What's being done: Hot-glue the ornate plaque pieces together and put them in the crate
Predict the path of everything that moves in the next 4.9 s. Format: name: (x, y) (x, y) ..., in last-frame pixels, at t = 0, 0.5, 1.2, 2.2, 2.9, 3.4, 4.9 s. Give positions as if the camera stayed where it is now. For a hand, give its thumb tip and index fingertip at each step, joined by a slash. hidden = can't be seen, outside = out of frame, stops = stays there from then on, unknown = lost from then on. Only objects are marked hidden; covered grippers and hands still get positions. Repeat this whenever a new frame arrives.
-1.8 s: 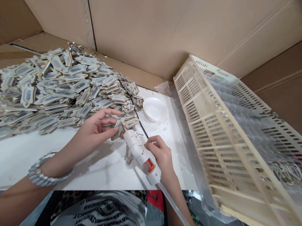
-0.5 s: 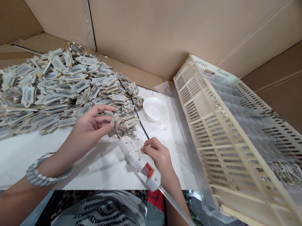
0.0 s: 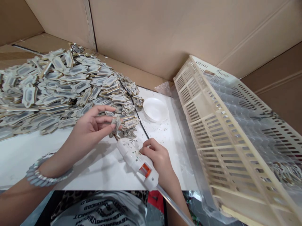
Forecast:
white hot glue gun: (137, 162) (137, 162) (149, 152) (151, 151) stops
ornate grey plaque piece: (116, 124) (116, 124) (113, 125) (110, 139) (116, 151) (110, 136) (113, 156)
left hand: (118, 124)/(114, 112) (117, 123)/(113, 112) (113, 127)/(111, 111) (109, 141)/(107, 136) (118, 151)/(118, 149) (108, 137)/(110, 131) (113, 159)/(112, 156)
right hand: (141, 156)/(139, 159) (140, 156)/(138, 159) (153, 147)/(146, 150) (155, 147)/(149, 149) (157, 146)/(150, 147) (156, 146)/(150, 147) (156, 149)/(148, 148)

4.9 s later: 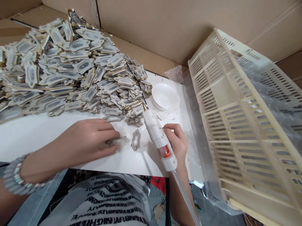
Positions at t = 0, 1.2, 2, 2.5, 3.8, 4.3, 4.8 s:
white hot glue gun: (159, 138) (160, 135) (160, 135) (159, 135) (177, 126) (170, 128) (167, 133)
ornate grey plaque piece: (118, 141) (118, 146) (120, 145) (121, 144) (120, 161) (128, 162) (138, 162)
left hand: (118, 144)/(117, 141) (105, 157)/(118, 146) (111, 154)/(120, 146) (114, 152)/(125, 145) (105, 161)/(118, 148) unknown
right hand: (162, 137)/(155, 136) (166, 136)/(159, 139) (165, 134)/(158, 137) (164, 134)/(157, 136) (170, 134)/(178, 128) (170, 134)/(178, 129) (136, 175)/(144, 150)

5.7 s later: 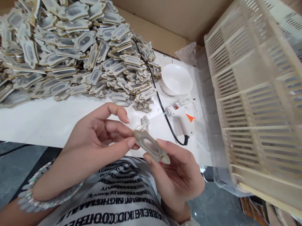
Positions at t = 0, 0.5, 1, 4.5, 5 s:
left hand: (137, 137)/(127, 124) (136, 141)/(120, 130) (130, 136)/(112, 134) unknown

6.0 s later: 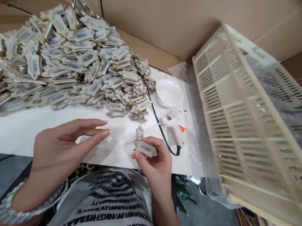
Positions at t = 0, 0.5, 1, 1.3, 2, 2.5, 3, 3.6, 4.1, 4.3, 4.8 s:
white hot glue gun: (174, 126) (174, 126) (174, 126) (178, 122) (228, 129) hidden (195, 76) (193, 77) (205, 67) (210, 63) (201, 86)
ornate grey plaque piece: (145, 148) (144, 112) (144, 98) (144, 98) (144, 98) hidden hidden hidden hidden hidden hidden
ornate grey plaque piece: (139, 133) (139, 133) (139, 133) (139, 133) (138, 135) (167, 117) (156, 115) (158, 114) (149, 98) (143, 82) (139, 79)
left hand: (109, 130)/(101, 123) (98, 132)/(84, 133) (115, 124)/(111, 116) (126, 133)/(122, 117) (134, 143)/(138, 127) (160, 134)/(161, 105) (157, 127)/(155, 114) (158, 115)/(158, 111) (152, 99)/(148, 92) (145, 86)/(141, 79) (142, 84)/(140, 76)
right hand: (134, 153)/(142, 142) (140, 112)/(138, 105) (175, 126)/(181, 118) (171, 131)/(182, 121) (198, 139)/(198, 130) (214, 108)/(215, 98) (161, 109)/(171, 100) (160, 108)/(170, 99) (184, 99)/(180, 97) (198, 95)/(184, 94) (171, 118)/(167, 114)

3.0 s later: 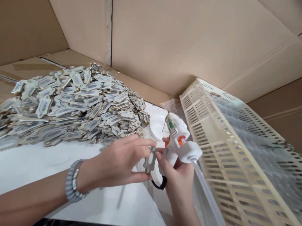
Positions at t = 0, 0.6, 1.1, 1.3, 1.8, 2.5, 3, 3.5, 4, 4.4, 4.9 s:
white hot glue gun: (178, 139) (178, 139) (185, 136) (187, 136) (183, 151) (166, 155) (165, 155) (166, 155) (172, 154) (162, 160) (159, 159)
ornate grey plaque piece: (150, 159) (153, 156) (145, 141) (140, 127) (137, 124) (137, 124) (137, 124) (137, 124) (138, 130) (133, 120) (133, 118)
left hand: (151, 172)/(149, 160) (153, 157)/(153, 149) (147, 142)/(144, 133) (142, 129)/(138, 121) (139, 127)/(138, 117) (138, 127)/(138, 117) (137, 126)/(137, 118) (137, 127)/(137, 117) (138, 129)/(140, 122) (135, 121)/(133, 113) (134, 120)/(132, 111)
right hand: (155, 152)/(165, 140) (155, 150)/(164, 140) (175, 143)/(172, 139) (186, 142)/(175, 137) (164, 163)/(161, 156) (151, 161)/(157, 173) (152, 160)/(157, 172) (151, 160)/(156, 173) (156, 159)/(159, 172) (149, 167)/(153, 174) (149, 167)/(153, 174)

